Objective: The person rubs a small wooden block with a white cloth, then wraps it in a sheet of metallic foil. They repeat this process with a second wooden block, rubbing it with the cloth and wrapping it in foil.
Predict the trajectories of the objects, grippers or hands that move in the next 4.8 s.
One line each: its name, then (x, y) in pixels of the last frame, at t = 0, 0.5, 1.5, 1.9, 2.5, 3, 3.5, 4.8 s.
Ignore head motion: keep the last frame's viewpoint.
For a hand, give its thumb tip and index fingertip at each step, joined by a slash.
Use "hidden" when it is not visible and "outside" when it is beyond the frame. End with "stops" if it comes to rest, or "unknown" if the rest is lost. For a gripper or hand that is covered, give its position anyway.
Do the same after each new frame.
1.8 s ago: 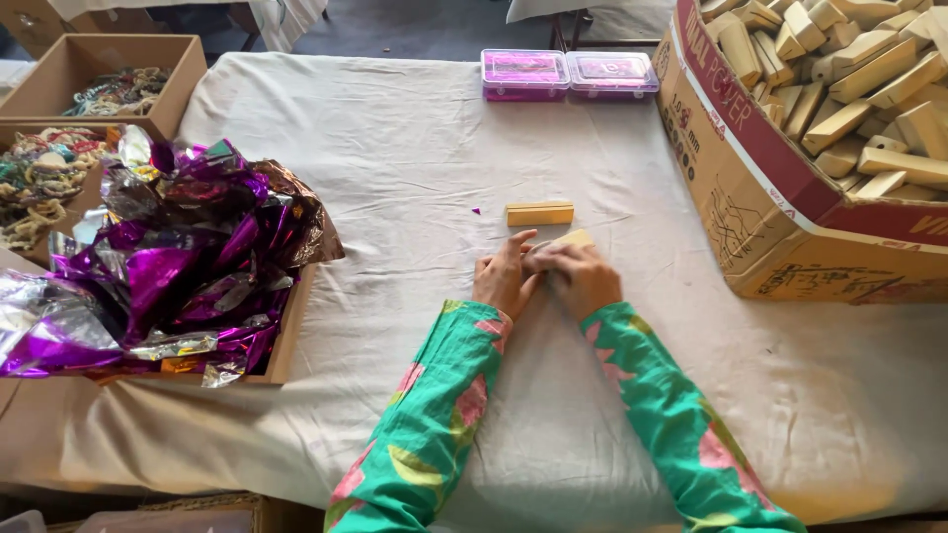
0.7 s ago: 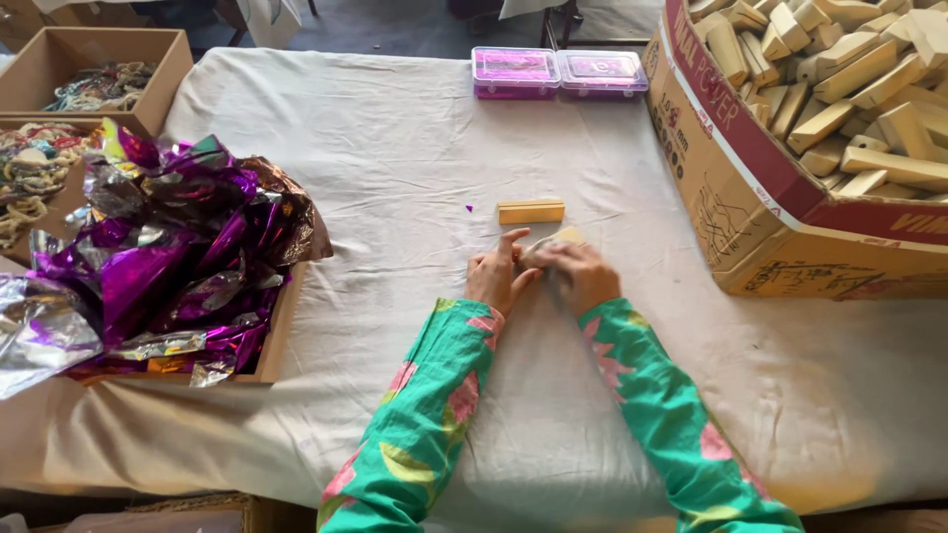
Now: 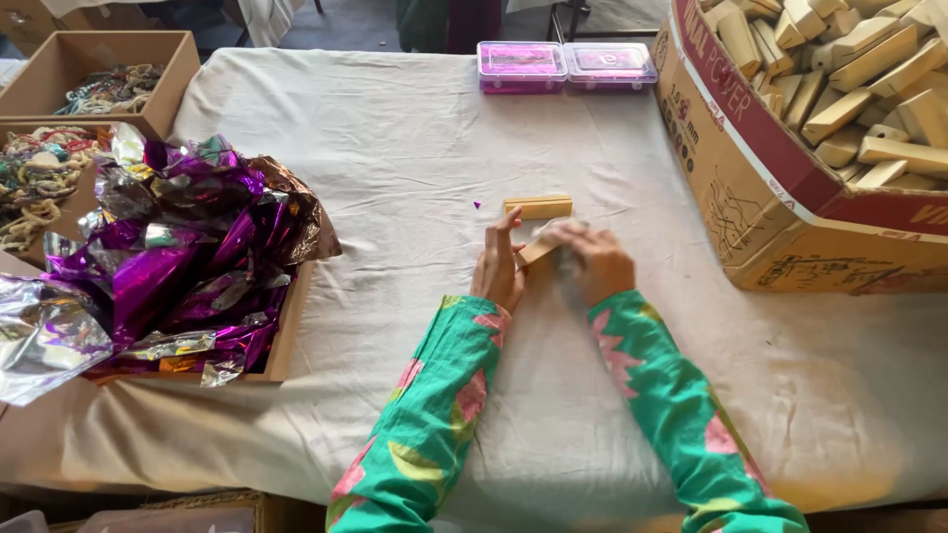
white cloth: (557, 232) (561, 225) (551, 247) (531, 251) (568, 234) (555, 237) (525, 253) (553, 228)
left hand: (520, 262)/(516, 207) (531, 266)/(507, 206) (523, 272)/(510, 227) (519, 268)/(517, 240) (528, 266)/(520, 242) (537, 271)/(521, 225) (526, 267)/(520, 217) (521, 234)/(516, 246)
right hand: (570, 252)/(554, 230) (578, 243)/(559, 223) (557, 276)/(542, 248) (553, 270)/(531, 251) (586, 250)/(567, 227) (570, 258)/(551, 230) (547, 271)/(524, 248) (569, 247)/(554, 222)

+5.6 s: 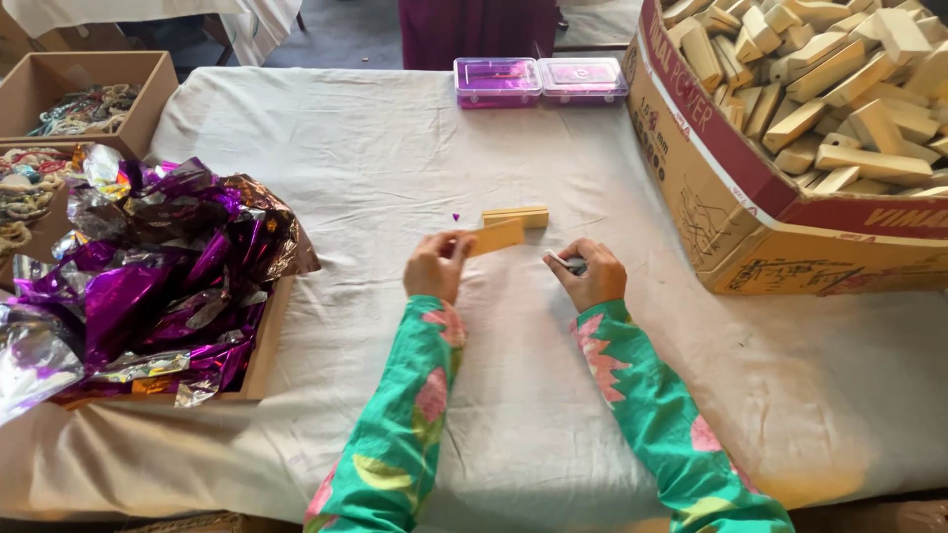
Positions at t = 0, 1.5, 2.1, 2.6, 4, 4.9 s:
small wooden block: (493, 237) (528, 261) (538, 254) (541, 259) (432, 241) (432, 241)
small wooden block: (517, 218) (517, 218) (517, 218) (517, 218) (517, 218) (542, 261)
white cloth: (570, 264) (549, 239) (528, 257) (521, 264) (562, 251) (528, 262)
left hand: (471, 239)/(462, 236) (517, 263)/(502, 274) (522, 280)/(511, 277) (517, 279)/(505, 266) (490, 245)/(489, 217) (520, 280)/(505, 260)
right hand: (546, 257)/(566, 259) (567, 262)/(544, 235) (540, 281)/(516, 261) (535, 292)/(510, 268) (570, 261)/(558, 244) (529, 289)/(509, 267)

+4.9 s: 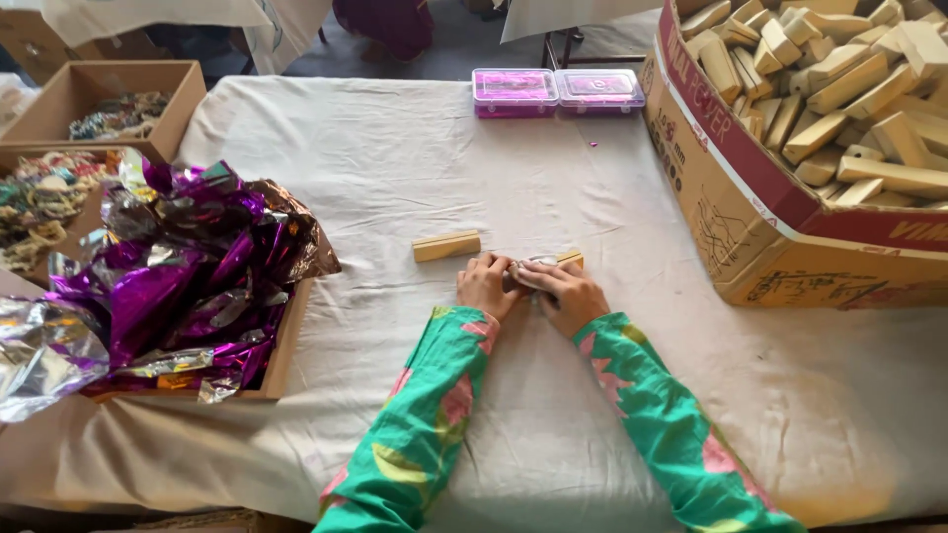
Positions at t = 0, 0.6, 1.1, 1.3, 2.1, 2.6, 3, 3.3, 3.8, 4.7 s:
white cloth: (538, 266) (549, 261) (568, 254) (540, 265) (565, 251) (560, 256) (563, 255) (549, 261) (565, 254) (546, 262)
right hand: (538, 294)/(518, 271) (559, 278)/(539, 258) (579, 264)/(564, 245) (550, 291)/(528, 268) (582, 275)/(563, 243) (569, 280)/(551, 251) (576, 274)/(559, 248) (558, 277)/(541, 255) (578, 271)/(560, 245) (554, 285)/(535, 261)

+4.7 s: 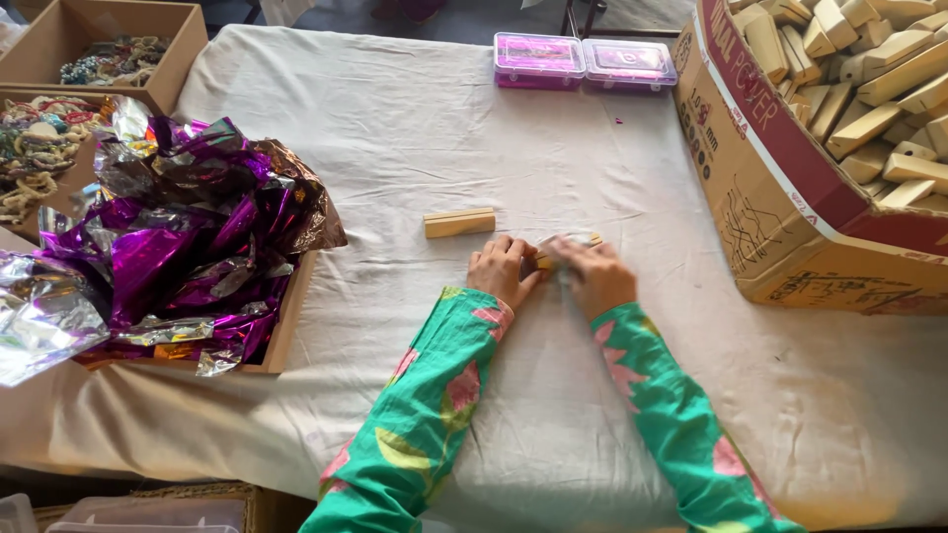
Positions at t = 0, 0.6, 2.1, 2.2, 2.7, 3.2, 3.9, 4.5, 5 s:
white cloth: (566, 244) (581, 241) (589, 243) (575, 244) (551, 245) (550, 244) (571, 238) (547, 241) (574, 239)
left hand: (539, 274)/(528, 250) (541, 269)/(534, 250) (539, 268)/(532, 246) (538, 269)/(531, 247) (532, 266)/(526, 243) (527, 258)/(523, 240) (538, 264)/(520, 225) (537, 263)/(524, 226) (541, 267)/(528, 228)
right hand: (572, 269)/(555, 243) (588, 262)/(572, 235) (602, 257)/(588, 233) (581, 272)/(564, 244) (562, 274)/(537, 245) (560, 272)/(538, 244) (578, 267)/(554, 236) (552, 272)/(536, 248) (579, 261)/(559, 235)

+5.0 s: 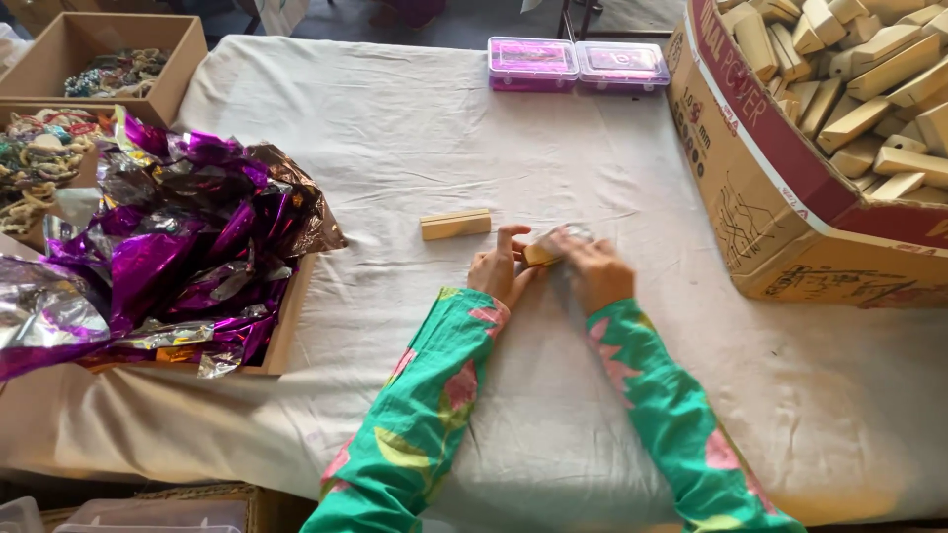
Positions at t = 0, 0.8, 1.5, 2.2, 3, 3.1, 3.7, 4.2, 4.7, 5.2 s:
white cloth: (569, 238) (573, 243) (569, 233) (543, 251) (538, 252) (552, 241) (566, 236) (571, 226) (566, 231) (563, 240)
left hand: (537, 267)/(523, 228) (553, 275)/(545, 242) (538, 271)/(522, 216) (536, 273)/(510, 198) (535, 270)/(511, 200) (536, 270)/(509, 201) (535, 269)/(504, 202) (524, 265)/(516, 202) (509, 255)/(516, 198) (518, 261)/(511, 203)
right hand: (575, 261)/(554, 234) (579, 267)/(557, 244) (579, 263)/(554, 233) (568, 281)/(537, 253) (549, 277)/(525, 252) (558, 266)/(532, 246) (576, 264)/(557, 234) (594, 254)/(575, 220) (589, 253)/(573, 220) (574, 265)/(555, 238)

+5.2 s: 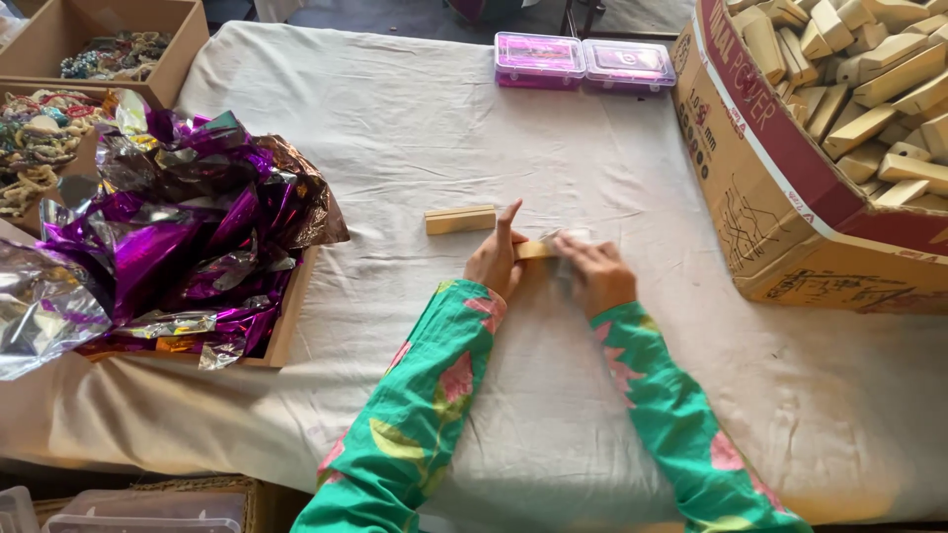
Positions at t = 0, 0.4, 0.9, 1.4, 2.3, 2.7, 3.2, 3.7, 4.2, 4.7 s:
small wooden block: (461, 219) (461, 219) (461, 219) (461, 219) (461, 219) (461, 219) (466, 224) (532, 233) (549, 246) (573, 234)
small wooden block: (545, 249) (549, 247) (550, 245) (557, 241) (555, 249) (556, 251) (548, 252) (565, 238) (564, 246) (590, 235)
white cloth: (567, 240) (574, 236) (559, 242) (547, 247) (544, 249) (629, 240) (688, 235) stops
left hand: (521, 260)/(516, 202) (530, 265)/(520, 202) (525, 263)/(518, 204) (527, 262)/(516, 202) (526, 263)/(521, 214) (531, 263)/(529, 222) (467, 235)/(463, 207) (527, 238)/(518, 221) (546, 248)/(539, 230) (566, 268)/(552, 239)
right hand: (577, 265)/(560, 238) (583, 260)/(567, 234) (562, 274)/(547, 242) (558, 269)/(535, 244) (560, 271)/(532, 247) (640, 244)/(634, 227) (555, 267)/(558, 230) (566, 247)/(569, 232) (562, 253)/(560, 234) (581, 244)/(582, 224)

